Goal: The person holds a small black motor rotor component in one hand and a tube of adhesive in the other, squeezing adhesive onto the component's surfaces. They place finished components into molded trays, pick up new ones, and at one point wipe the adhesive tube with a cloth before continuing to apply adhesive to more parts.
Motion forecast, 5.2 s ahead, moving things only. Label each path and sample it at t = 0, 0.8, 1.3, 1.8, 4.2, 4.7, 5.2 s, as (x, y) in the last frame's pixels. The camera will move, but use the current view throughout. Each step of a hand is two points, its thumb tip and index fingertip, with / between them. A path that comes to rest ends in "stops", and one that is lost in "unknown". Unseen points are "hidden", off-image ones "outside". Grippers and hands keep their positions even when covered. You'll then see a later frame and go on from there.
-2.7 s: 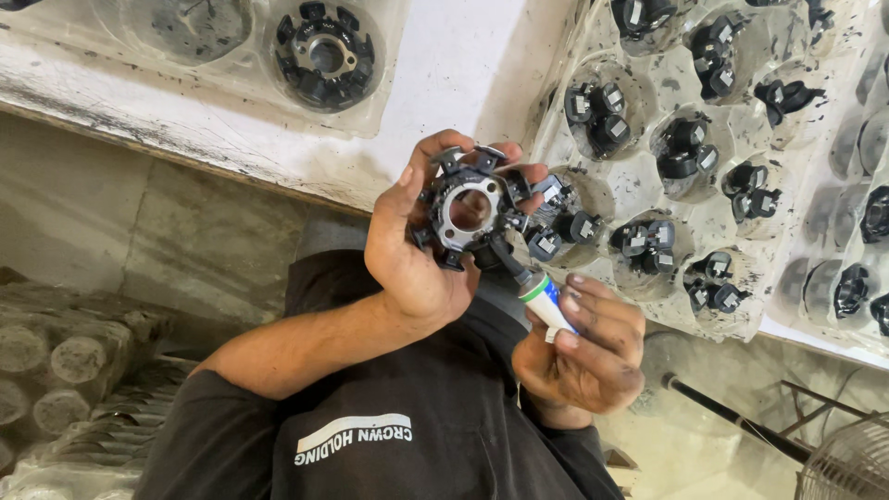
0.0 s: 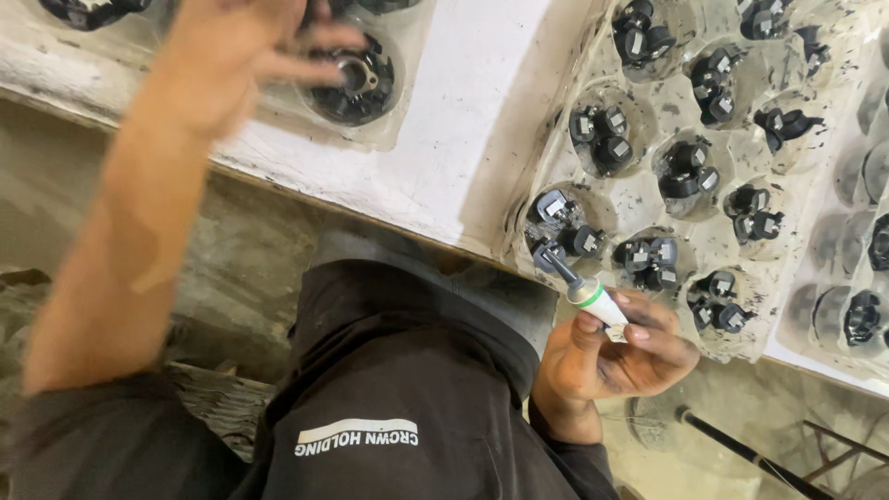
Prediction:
white adhesive tube with black nozzle: (593, 299) (548, 288) (545, 303) (547, 307) (539, 277) (558, 295) (574, 271)
black motor rotor with metal hub: (318, 11) (479, 204) (487, 228) (482, 217) hidden hidden hidden
left hand: (294, 12)/outside (464, 223)/(510, 170) (485, 261)/(525, 200) (470, 240)/(515, 183) unknown
right hand: (595, 312)/(646, 335) (548, 294)/(591, 317) (547, 304)/(577, 337) (546, 302)/(576, 338) (530, 285)/(570, 303) (550, 307)/(594, 322) (576, 295)/(613, 283)

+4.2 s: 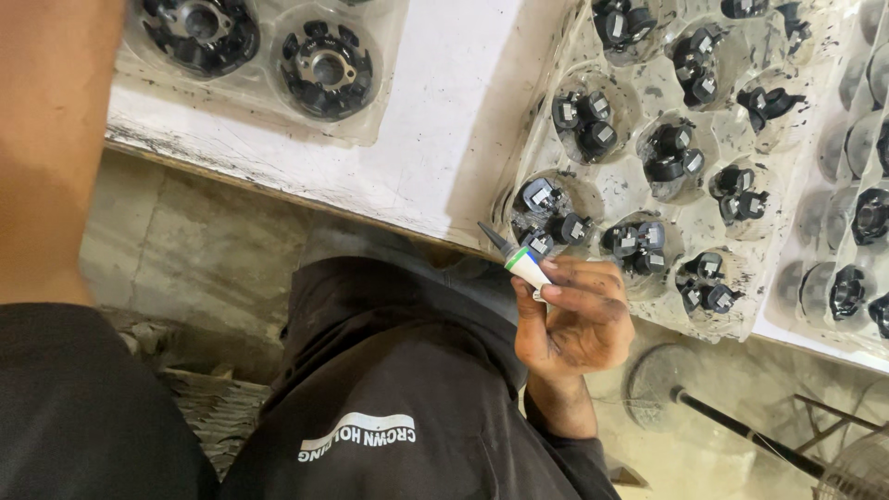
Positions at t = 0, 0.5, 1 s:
white adhesive tube with black nozzle: (525, 267) (545, 284) (560, 259)
right hand: (516, 274)/(557, 291) (537, 296)/(582, 308) (563, 283)/(599, 269)

